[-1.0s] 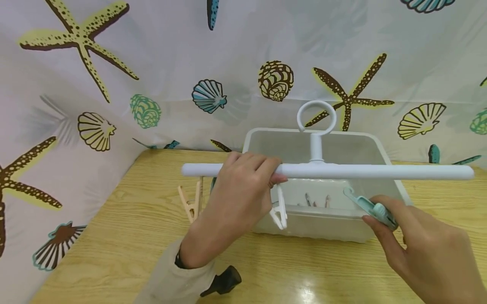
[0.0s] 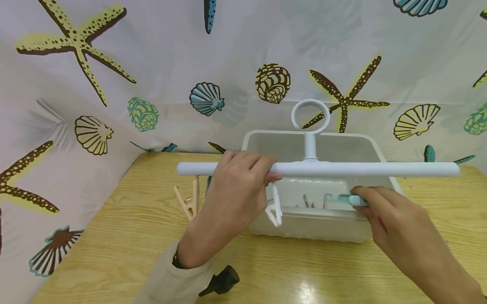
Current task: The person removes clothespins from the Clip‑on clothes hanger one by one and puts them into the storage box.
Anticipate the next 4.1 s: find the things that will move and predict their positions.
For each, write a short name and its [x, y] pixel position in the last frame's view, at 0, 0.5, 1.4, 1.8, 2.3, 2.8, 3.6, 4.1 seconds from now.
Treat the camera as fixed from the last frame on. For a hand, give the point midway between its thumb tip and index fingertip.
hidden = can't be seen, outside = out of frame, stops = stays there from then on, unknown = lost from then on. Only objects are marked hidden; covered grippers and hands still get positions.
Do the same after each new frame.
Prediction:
pale blue clip-on clothes hanger: [310, 168] [308, 166] [306, 168] [305, 173] [302, 202] [311, 220] [307, 227] [312, 221]
mint green clothespin: [353, 200] [356, 202] [376, 167] [389, 145] [390, 152] [370, 149] [332, 196] [332, 196]
white clothespin: [274, 209] [272, 208] [271, 208] [268, 212] [264, 242] [271, 259] [266, 265] [271, 259]
dark teal clothespin: [208, 183] [206, 183] [206, 185] [203, 187] [200, 215] [207, 227] [204, 234] [210, 228]
beige clothespin: [188, 202] [186, 201] [186, 202] [183, 205] [178, 235] [187, 246] [183, 251] [188, 246]
left hand: [260, 166] [258, 165] [257, 165] [256, 173] [253, 199] [260, 213] [257, 218] [261, 213]
right hand: [329, 196] [335, 193] [361, 152] [362, 151] [351, 152] [335, 151] [322, 161] [331, 157]

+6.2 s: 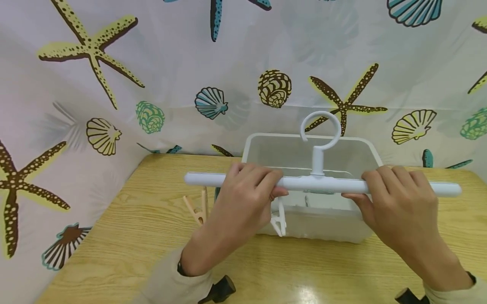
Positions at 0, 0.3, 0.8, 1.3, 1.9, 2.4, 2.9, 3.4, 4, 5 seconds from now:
pale blue clip-on clothes hanger: [317, 183] [318, 184] [328, 173] [333, 173] [335, 175] [332, 179] [321, 182] [330, 178] [338, 175] [352, 168]
white clothespin: [279, 220] [279, 218] [281, 197] [287, 200] [278, 200] [274, 198] [270, 196] [273, 197] [260, 192] [231, 154]
dark teal clothespin: [217, 193] [224, 189] [234, 183] [232, 185] [233, 188] [229, 190] [228, 192] [234, 191] [246, 183] [254, 193]
beige clothespin: [198, 210] [199, 207] [213, 185] [209, 187] [209, 189] [206, 191] [210, 192] [214, 193] [222, 187] [234, 197]
left hand: [267, 180] [267, 183] [263, 211] [278, 193] [270, 195] [265, 204] [253, 202] [254, 204] [243, 197] [212, 166]
right hand: [333, 181] [335, 182] [345, 179] [350, 179] [354, 179] [349, 186] [340, 189] [348, 182] [354, 175] [370, 167]

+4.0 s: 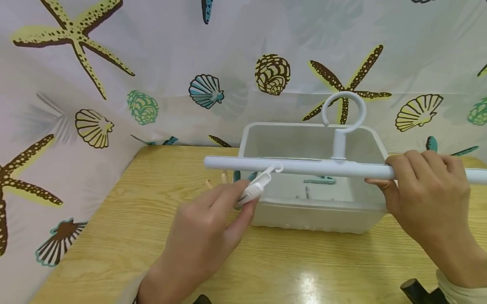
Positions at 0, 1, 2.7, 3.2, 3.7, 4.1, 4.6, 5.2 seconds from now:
pale blue clip-on clothes hanger: [339, 167] [354, 160] [358, 163] stops
white clothespin: [256, 187] [226, 146] [263, 180] [273, 180] [282, 180] stops
dark teal clothespin: [242, 177] [250, 187] [249, 190] [248, 191] [249, 191] stops
beige clothespin: [217, 181] [230, 191] [227, 193] [226, 194] [227, 193] [229, 194] [229, 195] [229, 186]
left hand: [239, 192] [207, 159] [242, 177] unknown
right hand: [356, 167] [373, 158] [376, 162] stops

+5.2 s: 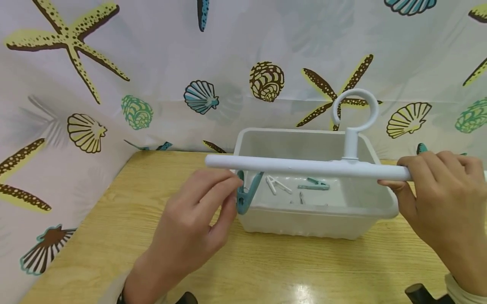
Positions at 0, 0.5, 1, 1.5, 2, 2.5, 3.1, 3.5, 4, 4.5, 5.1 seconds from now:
pale blue clip-on clothes hanger: [350, 168] [345, 168] [336, 165] [326, 166] [319, 169] [317, 171] [312, 173] [315, 172] [324, 172] [325, 173] [327, 177]
dark teal clothespin: [246, 194] [249, 185] [242, 178] [234, 182] [226, 187] [227, 188] [222, 186] [221, 192] [211, 205] [194, 201] [196, 187]
beige clothespin: [223, 191] [222, 184] [208, 177] [201, 174] [195, 180] [195, 187] [191, 185] [193, 187] [201, 186] [199, 184] [209, 195]
left hand: [226, 185] [238, 193] [227, 192] [229, 187] [222, 191] [217, 191] [213, 185] [212, 192] [208, 201] [192, 198] [193, 187]
right hand: [366, 169] [363, 168] [351, 167] [343, 168] [336, 171] [336, 173] [330, 175] [333, 173] [340, 173] [341, 174] [344, 179]

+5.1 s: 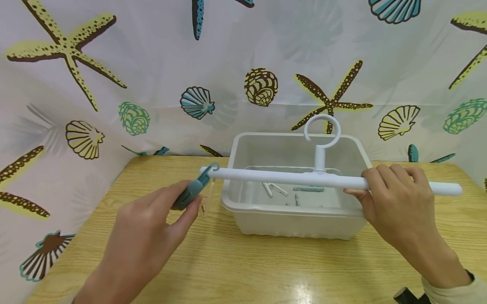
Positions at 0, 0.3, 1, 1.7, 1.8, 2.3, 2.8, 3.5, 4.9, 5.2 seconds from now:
pale blue clip-on clothes hanger: [320, 179] [320, 180] [324, 185] [326, 187] [326, 187] [329, 188] [330, 186] [331, 185] [329, 180] [327, 182]
dark teal clothespin: [192, 191] [188, 181] [189, 153] [210, 144] [214, 144] [228, 143] [241, 152] [275, 201] stops
beige clothespin: [205, 198] [204, 202] [210, 208] [210, 211] [210, 211] [211, 212] [205, 213] [206, 211] [205, 205] [206, 213]
left hand: [189, 191] [188, 182] [185, 157] [204, 151] [207, 151] [219, 151] [230, 154] [229, 155] [203, 206] [204, 203]
right hand: [335, 181] [336, 181] [340, 184] [341, 186] [342, 187] [345, 188] [346, 186] [347, 186] [344, 182] [344, 183]

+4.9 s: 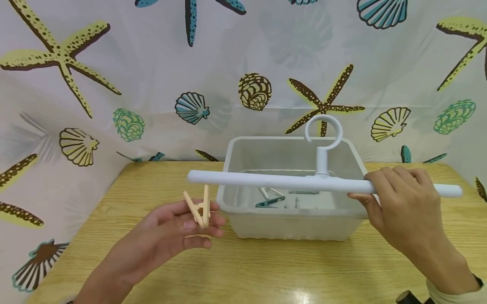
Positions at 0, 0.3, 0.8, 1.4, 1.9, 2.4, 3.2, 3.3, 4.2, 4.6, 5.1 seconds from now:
pale blue clip-on clothes hanger: [322, 182] [320, 184] [316, 187] [315, 190] [317, 193] [313, 196] [307, 198] [307, 198] [316, 195] [318, 193] [320, 193]
beige clothespin: [199, 209] [201, 217] [196, 223] [195, 227] [192, 223] [189, 224] [185, 224] [185, 224] [185, 222] [186, 218] [181, 213]
left hand: [198, 211] [199, 208] [200, 213] [199, 217] [196, 220] [183, 229] [180, 225] [181, 225] [180, 221] [180, 217] [173, 213]
right hand: [337, 184] [336, 185] [332, 188] [331, 191] [334, 191] [330, 194] [325, 196] [326, 195] [334, 196] stops

